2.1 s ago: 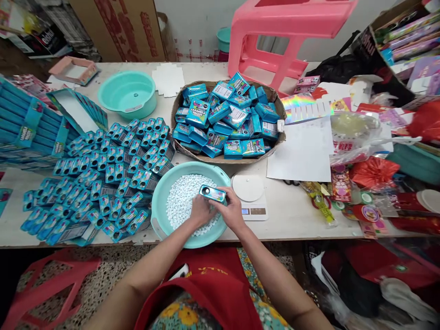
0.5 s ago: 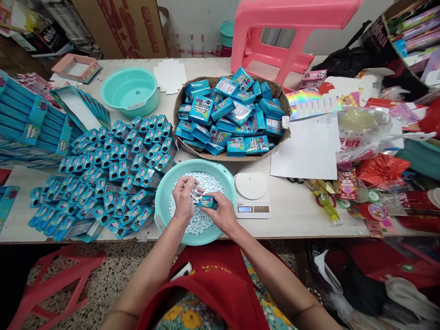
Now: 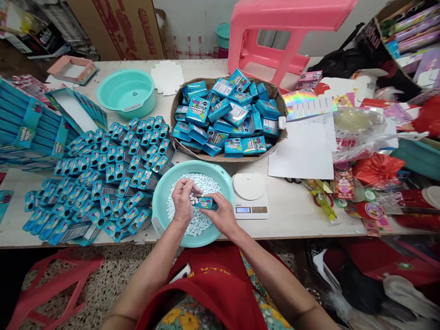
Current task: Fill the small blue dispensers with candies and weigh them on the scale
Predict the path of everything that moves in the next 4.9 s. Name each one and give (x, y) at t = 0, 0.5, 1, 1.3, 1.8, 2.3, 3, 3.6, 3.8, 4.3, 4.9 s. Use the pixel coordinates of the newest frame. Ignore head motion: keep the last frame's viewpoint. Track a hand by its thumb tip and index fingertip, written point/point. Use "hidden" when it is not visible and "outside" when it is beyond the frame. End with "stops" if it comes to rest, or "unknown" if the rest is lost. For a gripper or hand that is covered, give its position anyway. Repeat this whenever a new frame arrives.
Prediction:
small blue candy dispenser: (205, 204) (203, 201) (208, 197) (233, 201) (275, 183) (258, 181) (259, 180) (219, 195) (219, 194) (257, 182) (256, 183)
small blue candy dispenser: (198, 110) (198, 110) (198, 110) (198, 110) (198, 110) (198, 110) (198, 110) (198, 110) (198, 110) (198, 110) (199, 121)
left hand: (191, 181)/(193, 184) (187, 177)/(193, 183) (199, 183)/(201, 182) (222, 169)/(224, 169) (249, 176)/(253, 177) (198, 204)/(193, 203) (195, 178)/(196, 186) (207, 167)/(209, 180) (204, 165)/(206, 177) (191, 143)/(195, 132) (206, 128)/(199, 121)
right hand: (202, 209)/(203, 197) (203, 206)/(206, 196) (207, 201)/(210, 192) (237, 207)/(240, 194) (277, 185)/(281, 180) (285, 194)/(287, 188) (259, 183)/(268, 175) (215, 201)/(220, 189) (218, 202)/(223, 189) (259, 183)/(263, 178) (280, 186)/(284, 179)

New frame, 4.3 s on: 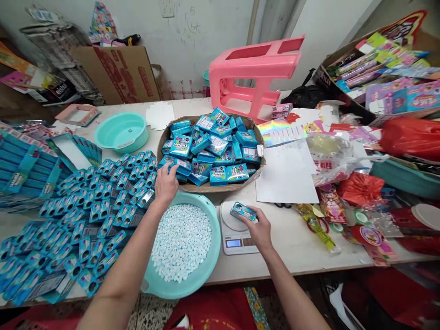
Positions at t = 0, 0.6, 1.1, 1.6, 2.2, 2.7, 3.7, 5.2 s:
small blue candy dispenser: (180, 146) (179, 160) (195, 246) (203, 248) (202, 240) (184, 252) (186, 248) (202, 233)
left hand: (174, 179)/(177, 168) (183, 167)/(179, 160) (187, 247)/(195, 238) (181, 247)/(173, 237) (187, 245)/(185, 242) (164, 227)/(165, 227) (169, 224)/(171, 226) (210, 255)/(209, 247)
right hand: (242, 216)/(247, 209) (259, 221)/(263, 212) (202, 261)/(204, 226) (195, 255)/(207, 243) (196, 247)/(203, 236) (176, 261)/(181, 246) (177, 255)/(181, 240) (198, 239)/(205, 227)

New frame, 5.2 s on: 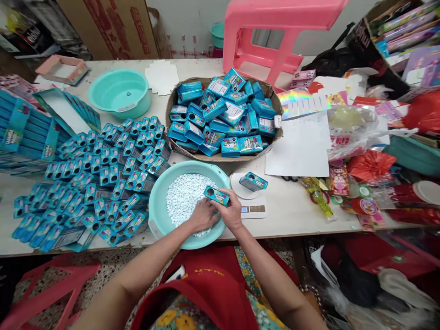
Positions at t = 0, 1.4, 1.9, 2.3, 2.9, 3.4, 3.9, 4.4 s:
small blue candy dispenser: (254, 182) (254, 182) (254, 182) (254, 182) (254, 182) (255, 180) (253, 179) (195, 162)
small blue candy dispenser: (217, 195) (200, 206) (198, 205) (206, 212) (284, 212) (292, 206) (299, 202) (259, 183)
left hand: (222, 215)/(221, 209) (184, 179)/(185, 188) (191, 181)/(188, 188) (174, 178)/(176, 184) (248, 181)/(243, 182) (258, 177)/(257, 174) (257, 181)/(253, 181) (191, 166)/(187, 167)
right hand: (214, 200)/(221, 190) (194, 210)/(198, 199) (191, 212)/(194, 200) (202, 222)/(208, 207) (288, 218)/(290, 208) (298, 209)/(298, 201) (306, 205)/(305, 195) (262, 185)/(265, 178)

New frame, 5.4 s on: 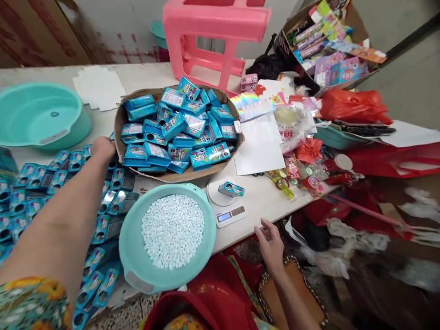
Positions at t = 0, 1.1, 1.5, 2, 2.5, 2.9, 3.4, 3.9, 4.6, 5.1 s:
small blue candy dispenser: (231, 190) (200, 224) (186, 235) (218, 213) (229, 188) stops
small blue candy dispenser: (157, 154) (157, 154) (157, 154) (157, 154) (155, 157) (169, 192) (218, 242) (200, 232) (183, 237) (181, 236)
left hand: (116, 138)/(113, 145) (159, 231)/(164, 233) (150, 228)/(157, 236) (167, 223)/(162, 219) (159, 161)/(166, 152) (160, 196)/(164, 191) (190, 219)/(192, 217) (201, 248)/(199, 243) (153, 233)/(157, 231) (154, 229)/(156, 229)
right hand: (258, 227)/(261, 220) (197, 239)/(199, 223) (181, 250)/(182, 235) (218, 224)/(221, 209) (238, 195)/(247, 181) (233, 212)/(234, 198) (221, 256)/(218, 236) (202, 241)/(206, 224) (183, 246)/(182, 235) (178, 251)/(178, 238)

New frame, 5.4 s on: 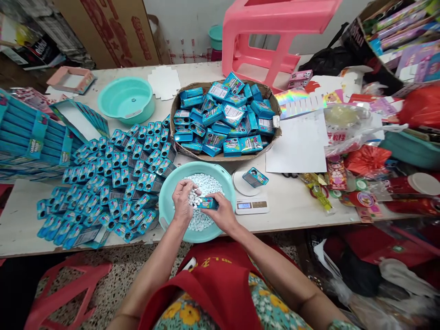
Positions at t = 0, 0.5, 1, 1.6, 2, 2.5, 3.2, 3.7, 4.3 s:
small blue candy dispenser: (206, 203) (207, 203) (207, 204) (219, 200) (216, 197) (209, 207) (209, 204) (207, 198) (209, 196)
left hand: (192, 184)/(192, 186) (194, 186)/(190, 180) (197, 185)/(197, 183) (215, 219)/(206, 209) (204, 205)/(202, 205) (189, 185)/(191, 190) (190, 180)/(192, 184) (192, 177)/(195, 182) (198, 174)/(201, 183)
right hand: (202, 210)/(205, 200) (204, 210)/(207, 199) (203, 211)/(206, 200) (218, 205)/(222, 196) (215, 203)/(218, 193) (205, 212)/(208, 201) (206, 210)/(208, 199) (205, 205)/(208, 193) (208, 202)/(210, 191)

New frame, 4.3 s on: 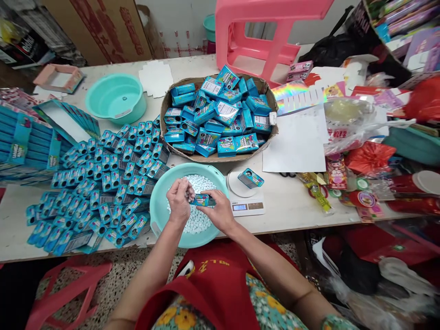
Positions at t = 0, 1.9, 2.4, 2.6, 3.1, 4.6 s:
small blue candy dispenser: (250, 179) (250, 179) (248, 179) (219, 195) (214, 197) (250, 182)
small blue candy dispenser: (201, 200) (283, 199) (285, 201) stops
right hand: (198, 207)/(200, 196) (279, 197)/(288, 191) (252, 186)/(256, 178) (225, 205)/(224, 192) (214, 205)/(214, 192) (287, 124)/(292, 114)

